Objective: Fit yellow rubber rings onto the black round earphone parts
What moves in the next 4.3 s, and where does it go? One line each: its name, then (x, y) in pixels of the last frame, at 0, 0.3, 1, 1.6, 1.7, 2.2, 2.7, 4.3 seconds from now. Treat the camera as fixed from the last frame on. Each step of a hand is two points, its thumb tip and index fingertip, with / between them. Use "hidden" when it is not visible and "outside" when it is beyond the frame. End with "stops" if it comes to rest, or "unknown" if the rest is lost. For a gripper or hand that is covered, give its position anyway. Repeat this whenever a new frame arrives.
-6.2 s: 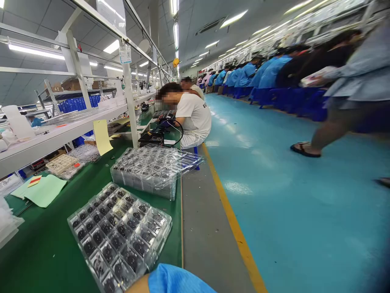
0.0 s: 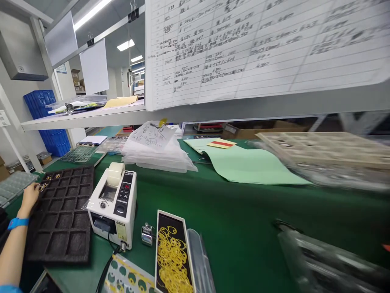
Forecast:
orange plastic pry stick: hidden outside outside (361, 292) (327, 290) hidden (273, 284) (185, 236)
black round earphone part: (42, 187) (125, 203) (216, 213) (224, 218) (220, 216) (217, 224) (216, 226) hidden
left hand: (46, 176)/(45, 178) (122, 196)/(120, 186) (214, 214)/(215, 195) (232, 221)/(216, 198) (227, 219)/(215, 199) (236, 228)/(223, 214) (227, 229)/(227, 222) unknown

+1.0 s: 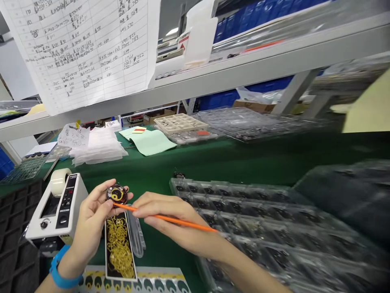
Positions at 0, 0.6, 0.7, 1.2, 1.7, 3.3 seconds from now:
orange plastic pry stick: (166, 218) (171, 214) (163, 220) (206, 204) (148, 231) (117, 219)
black round earphone part: (116, 195) (125, 196) (124, 195) (123, 202) (122, 204) hidden
left hand: (115, 196)/(115, 181) (126, 197)/(122, 181) (125, 196)/(122, 182) (131, 200)/(127, 192) (128, 203)/(128, 197) unknown
right hand: (142, 215)/(131, 221) (143, 200)/(133, 201) (140, 205)/(127, 204) (177, 188)/(152, 189) (139, 205)/(137, 213) (126, 223)/(122, 218)

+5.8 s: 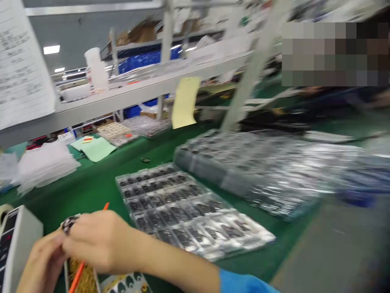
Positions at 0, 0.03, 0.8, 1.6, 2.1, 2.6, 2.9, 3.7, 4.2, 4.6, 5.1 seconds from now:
orange plastic pry stick: (87, 252) (86, 256) (97, 205) (92, 222) (87, 228) (89, 212) (89, 248) (89, 251) (89, 253) (88, 251) (95, 231)
black round earphone part: (71, 224) (69, 223) (73, 223) (71, 228) (69, 228) (73, 229) (64, 227) (67, 238) (68, 238) (67, 239) (61, 234)
right hand: (71, 243)/(69, 248) (74, 235)/(68, 242) (75, 217)/(81, 230) (78, 221)/(79, 232) (76, 222)/(78, 230) (77, 219)/(84, 227) (73, 232)/(70, 234) (74, 230)/(69, 233) (73, 231)/(69, 233) (72, 231)/(70, 232) (80, 217)/(74, 216)

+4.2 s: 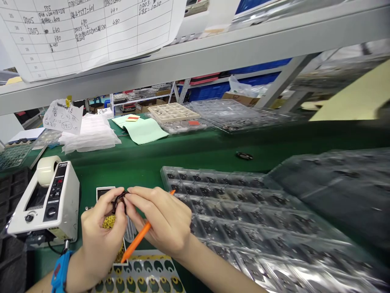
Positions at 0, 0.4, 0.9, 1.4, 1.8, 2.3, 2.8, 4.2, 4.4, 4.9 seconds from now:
orange plastic pry stick: (148, 225) (146, 223) (161, 209) (150, 231) (151, 212) (151, 196) (148, 194) (166, 181) (169, 169) (155, 180)
black round earphone part: (121, 201) (120, 201) (111, 195) (113, 204) (115, 199) (116, 196) (115, 191) (141, 168) (137, 169) (130, 192)
left hand: (118, 203)/(124, 190) (118, 201)/(124, 190) (117, 188)/(110, 188) (120, 206)/(123, 204) (125, 198)/(123, 200) (125, 193)/(121, 201) (120, 190)/(121, 200) (24, 246)/(31, 256) (41, 241)/(40, 252) (108, 206)/(100, 226)
right hand: (129, 198)/(125, 198) (127, 197)/(124, 197) (139, 187)/(134, 184) (129, 205)/(134, 220) (126, 199)/(136, 213) (125, 192)/(140, 210) (122, 192)/(130, 200) (144, 170)/(155, 180) (143, 174)/(148, 181) (138, 189)/(138, 199)

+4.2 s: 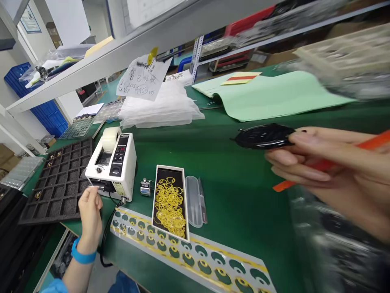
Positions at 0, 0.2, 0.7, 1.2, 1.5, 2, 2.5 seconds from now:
orange plastic pry stick: (338, 161) (378, 136) (314, 151) (284, 173) (281, 173) (269, 175) (292, 177)
black round earphone part: (264, 137) (260, 136) (232, 163) (221, 180) (218, 180) (215, 179) (229, 181)
left hand: (98, 186)/(101, 195) (110, 186)/(109, 193) (197, 170)/(180, 188) (209, 176)/(196, 192) (208, 174)/(196, 190) (204, 174)/(192, 189) (197, 173)/(216, 175)
right hand: (277, 138)/(295, 160) (284, 139)/(278, 158) (266, 157)/(246, 176) (257, 177)/(259, 191) (249, 176)/(251, 191) (245, 175)/(249, 193) (266, 180)/(265, 198)

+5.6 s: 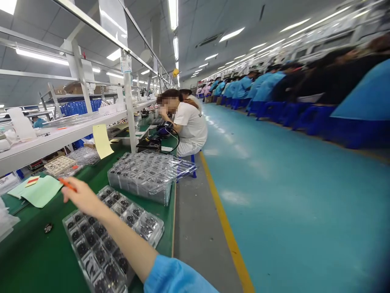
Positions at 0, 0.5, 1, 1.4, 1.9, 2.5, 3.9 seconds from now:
orange plastic pry stick: (69, 186) (98, 171) (11, 292) outside outside outside outside
right hand: (62, 188)/(61, 186) (89, 162)/(86, 171) outside outside outside outside outside

